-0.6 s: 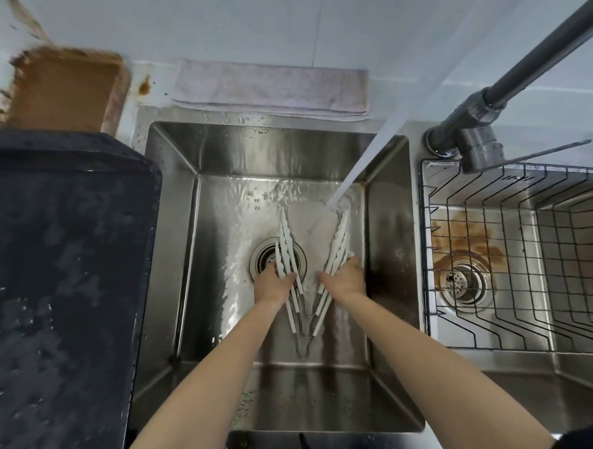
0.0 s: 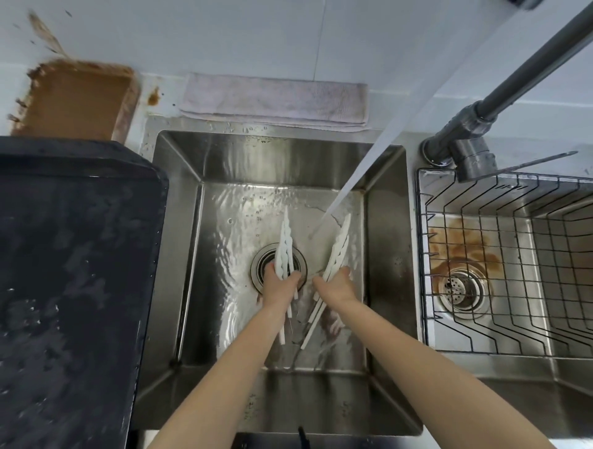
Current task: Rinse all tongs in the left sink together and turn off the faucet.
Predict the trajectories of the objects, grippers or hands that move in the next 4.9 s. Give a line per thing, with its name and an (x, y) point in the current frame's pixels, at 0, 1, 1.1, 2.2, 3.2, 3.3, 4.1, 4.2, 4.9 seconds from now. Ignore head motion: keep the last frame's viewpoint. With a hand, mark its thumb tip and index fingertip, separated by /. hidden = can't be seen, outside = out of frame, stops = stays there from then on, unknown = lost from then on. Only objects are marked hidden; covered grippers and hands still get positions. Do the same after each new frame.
bunch of white tongs: (291, 282) (329, 266) (328, 266) (303, 259) (335, 256) (335, 253) (321, 257) (323, 260) (309, 263)
left hand: (296, 272)/(287, 262) (359, 158)/(353, 198) (339, 151)/(340, 203) (269, 177)/(293, 191) (357, 181)/(351, 168) (364, 180)/(356, 178) (321, 168)/(316, 179) (323, 169)/(316, 182) (300, 178)/(292, 193)
right hand: (317, 274)/(343, 268) (350, 254)/(354, 248) (352, 251)/(355, 246) (331, 171)/(331, 179) (385, 205)/(397, 188) (384, 211)/(386, 206) (543, 163)/(549, 156) (543, 157)/(524, 150) (454, 190)/(480, 177)

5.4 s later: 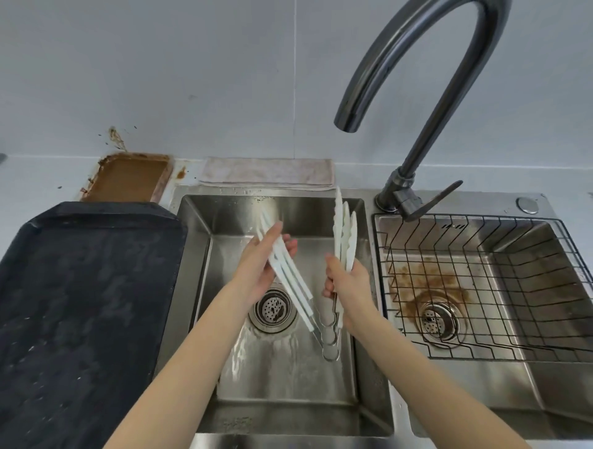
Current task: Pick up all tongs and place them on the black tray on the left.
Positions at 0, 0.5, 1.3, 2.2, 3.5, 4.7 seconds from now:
bunch of white tongs: (296, 280) (299, 321) (291, 299) (159, 305) (92, 303) (91, 301)
left hand: (285, 225)/(288, 231) (298, 292)/(300, 299) (296, 282)/(295, 276) (159, 276)/(169, 275) (93, 285)/(88, 269) (79, 267)/(77, 244)
right hand: (325, 256)/(327, 260) (314, 298)/(318, 303) (316, 288)/(313, 290) (203, 287)/(197, 289) (136, 284)/(151, 279) (140, 273)/(156, 241)

